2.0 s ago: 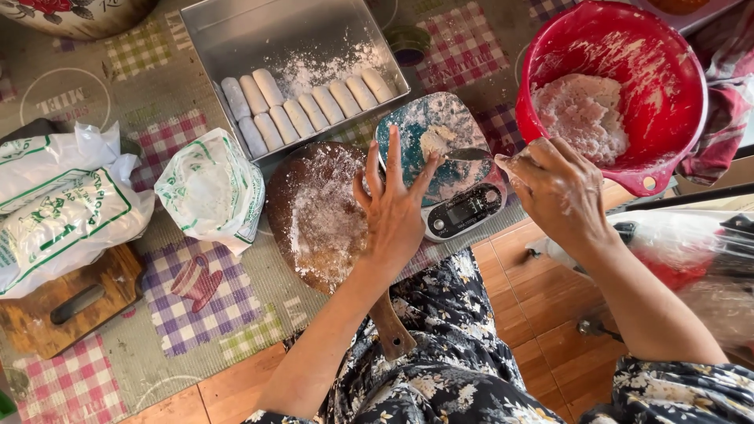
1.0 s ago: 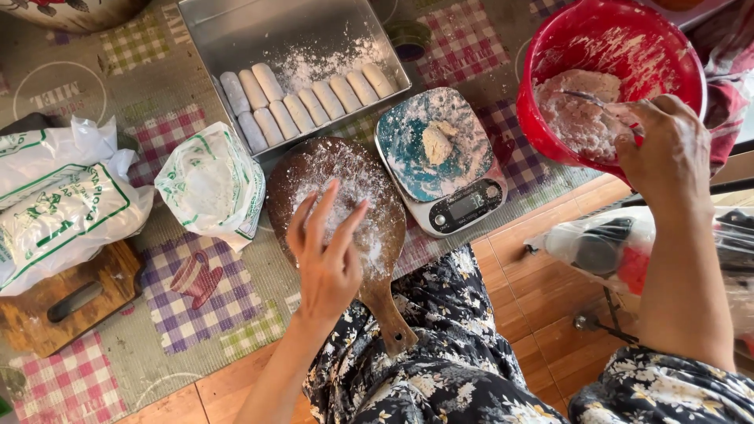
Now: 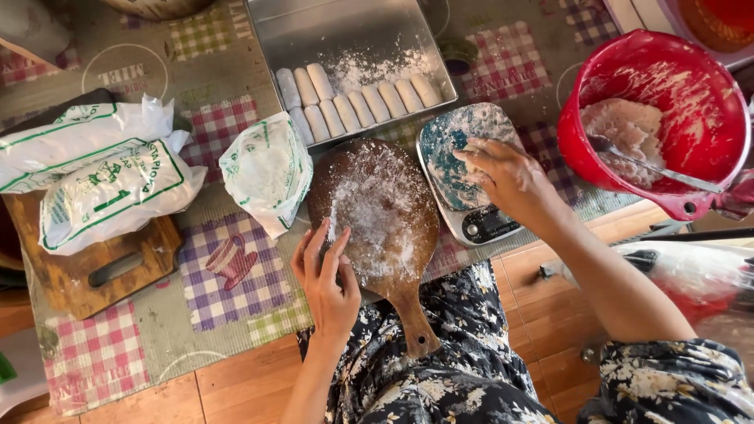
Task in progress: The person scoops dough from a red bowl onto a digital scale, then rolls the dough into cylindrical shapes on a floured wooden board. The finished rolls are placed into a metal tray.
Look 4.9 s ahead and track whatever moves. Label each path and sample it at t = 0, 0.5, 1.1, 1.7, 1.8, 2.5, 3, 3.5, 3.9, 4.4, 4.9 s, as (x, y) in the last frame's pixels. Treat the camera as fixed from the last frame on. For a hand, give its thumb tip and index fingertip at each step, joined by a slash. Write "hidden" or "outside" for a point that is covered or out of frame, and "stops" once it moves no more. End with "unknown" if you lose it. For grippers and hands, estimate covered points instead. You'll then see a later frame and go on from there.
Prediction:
pale dough piece: (475, 159) (474, 128) (476, 145) (478, 163) (449, 170) hidden hidden (364, 195) (365, 201) (368, 203) (378, 207)
left hand: (339, 258)/(348, 230) (339, 256)/(346, 229) (340, 255)/(346, 228) (337, 253)/(342, 227) (333, 252)/(337, 225) (290, 262)/(277, 236) (293, 259)/(279, 231) stops
right hand: (478, 174)/(461, 156) (476, 115)/(470, 97) (487, 128)/(498, 80) (472, 182)/(468, 150) (445, 184)/(436, 155) (354, 253)/(317, 216) (381, 228)/(332, 207) (356, 218)/(337, 169) (375, 216)/(334, 175) (385, 210)/(367, 194) (399, 198)/(378, 207)

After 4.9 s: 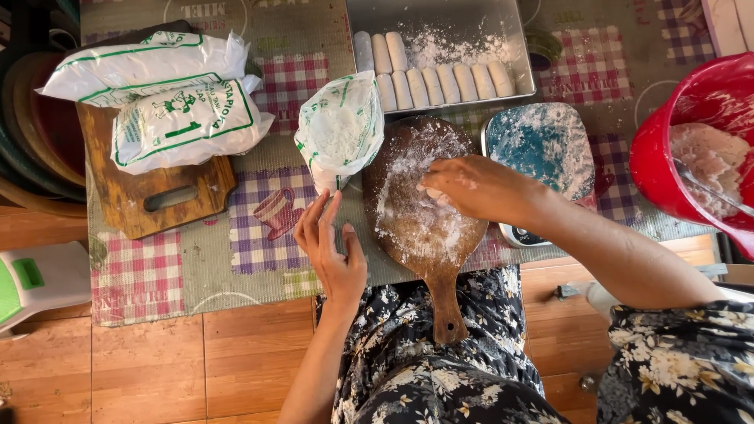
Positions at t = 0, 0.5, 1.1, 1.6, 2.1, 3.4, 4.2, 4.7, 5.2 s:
pale dough piece: (437, 190) (432, 190) (425, 192) (425, 192) (425, 192) (431, 168) (438, 166) (440, 178) (436, 180)
right hand: (459, 185)/(434, 190) (468, 187)/(449, 188) (371, 112)/(342, 128) (352, 137)/(340, 146) (441, 150)/(436, 169) (445, 184)/(416, 140) (452, 181)/(425, 144) (459, 175)/(453, 182) (448, 185)/(435, 172)

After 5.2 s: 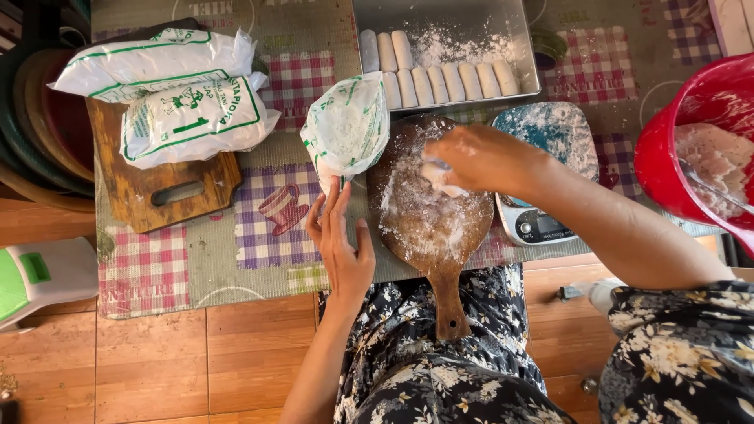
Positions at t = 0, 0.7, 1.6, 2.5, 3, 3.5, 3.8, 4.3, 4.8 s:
pale dough piece: (441, 178) (430, 175) (438, 176) (432, 170) (433, 169) (427, 174) (447, 184) (458, 188) (448, 49)
right hand: (452, 182)/(439, 169) (434, 195)/(418, 147) (468, 186)/(424, 159) (438, 186)/(425, 140) (450, 189)/(437, 160) (436, 190)/(430, 163) (453, 195)/(444, 174) (470, 191)/(458, 174) (457, 33)/(448, 23)

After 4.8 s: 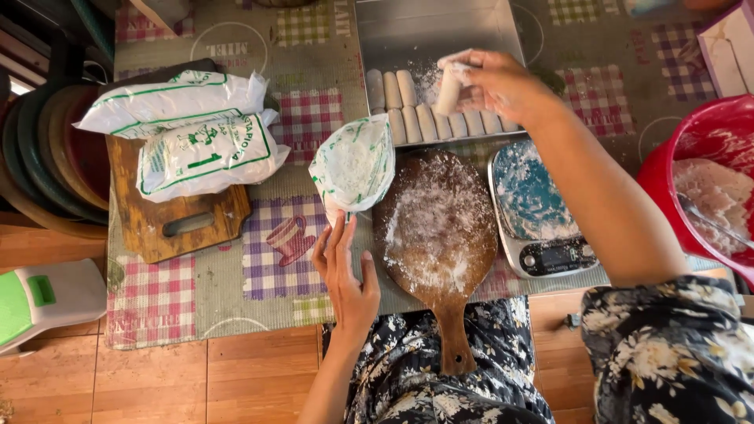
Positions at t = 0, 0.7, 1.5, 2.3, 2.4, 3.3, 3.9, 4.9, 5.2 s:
metal spoon: (725, 231) (725, 231) (725, 231) (692, 213) (679, 213) (699, 186) (701, 217) (573, 196) (576, 198)
pale dough piece: (449, 91) (423, 85) (430, 84) stops
left hand: (363, 252)/(352, 221) (363, 251)/(353, 220) (364, 250)/(353, 220) (557, 264)/(581, 234) (586, 277)/(628, 237) (600, 265)/(696, 228) (582, 263)/(695, 226) (501, 224)/(557, 178) (500, 226)/(555, 184)
right hand: (457, 76)/(448, 67) (428, 66)/(426, 62) (480, 60)/(463, 48) (714, 215)/(702, 205) (722, 236)/(688, 211) (741, 194)/(719, 201) (716, 223)/(704, 218) (594, 225)/(584, 218) (605, 228)/(593, 220)

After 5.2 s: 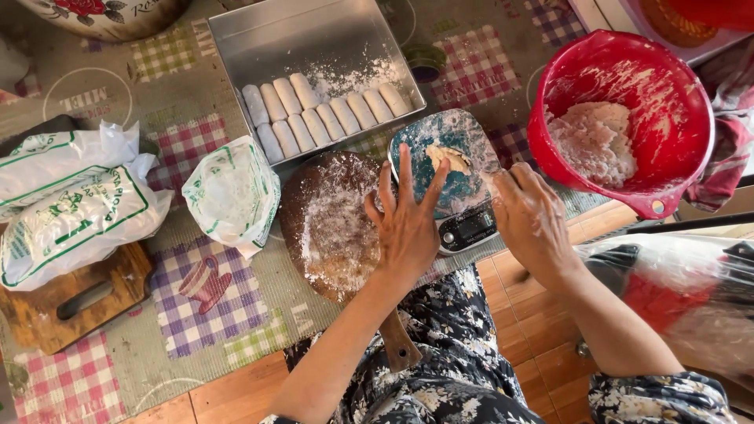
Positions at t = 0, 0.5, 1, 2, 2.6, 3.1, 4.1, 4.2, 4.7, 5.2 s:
metal spoon: (475, 170) (475, 168) (489, 166) (512, 176) (526, 161) (532, 161) (515, 191) (544, 166) (600, 150) (624, 170)
left hand: (411, 216)/(446, 163) (415, 212)/(453, 165) (409, 215)/(444, 177) (414, 208)/(462, 150) (413, 182)/(432, 127) (404, 194)/(420, 145) (416, 210)/(460, 174) (416, 211)/(455, 180) (362, 249)/(369, 231) (332, 271)/(337, 250)
right hand: (506, 193)/(496, 187) (497, 199)/(497, 185) (511, 191)/(510, 183) (535, 200)/(530, 179) (554, 189)/(557, 162) (563, 184)/(568, 168) (549, 209)/(553, 199) (587, 189)/(584, 185) (610, 147)/(617, 127) (469, 178)/(429, 163)

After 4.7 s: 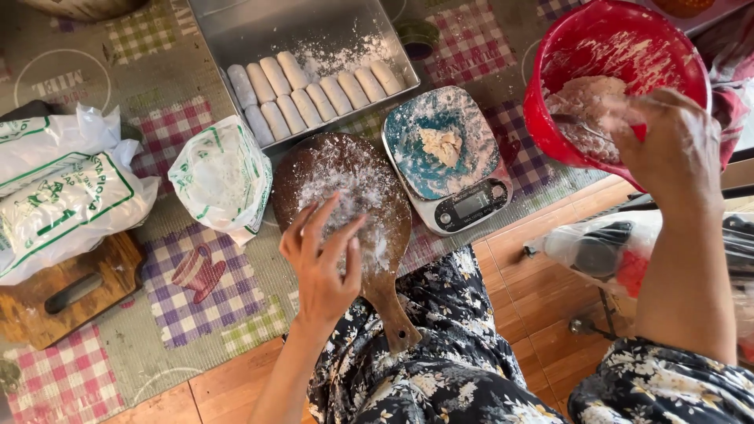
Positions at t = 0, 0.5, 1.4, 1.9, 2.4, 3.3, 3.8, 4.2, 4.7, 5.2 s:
metal spoon: (595, 127) (618, 146) stops
pale dough piece: (441, 145) (438, 148) (445, 164) (453, 141) (460, 117) (396, 153) (387, 150) (352, 182) stops
left hand: (355, 233)/(362, 215) (326, 256)/(330, 235) (326, 256)/(330, 235) (330, 255)/(330, 236) (323, 255)/(327, 234) (314, 254)/(310, 229) (312, 257)/(308, 229) (310, 257)/(300, 230) (294, 261)/(269, 235) (270, 253)/(215, 234)
right hand: (605, 124)/(612, 103) (462, 158)/(422, 144) (445, 170)/(436, 170) (429, 125)/(416, 70) (461, 126)/(460, 88) (389, 120)/(382, 141) (382, 100)/(378, 141) (356, 194)/(345, 177) (337, 278)/(296, 255) (350, 189)/(325, 167)

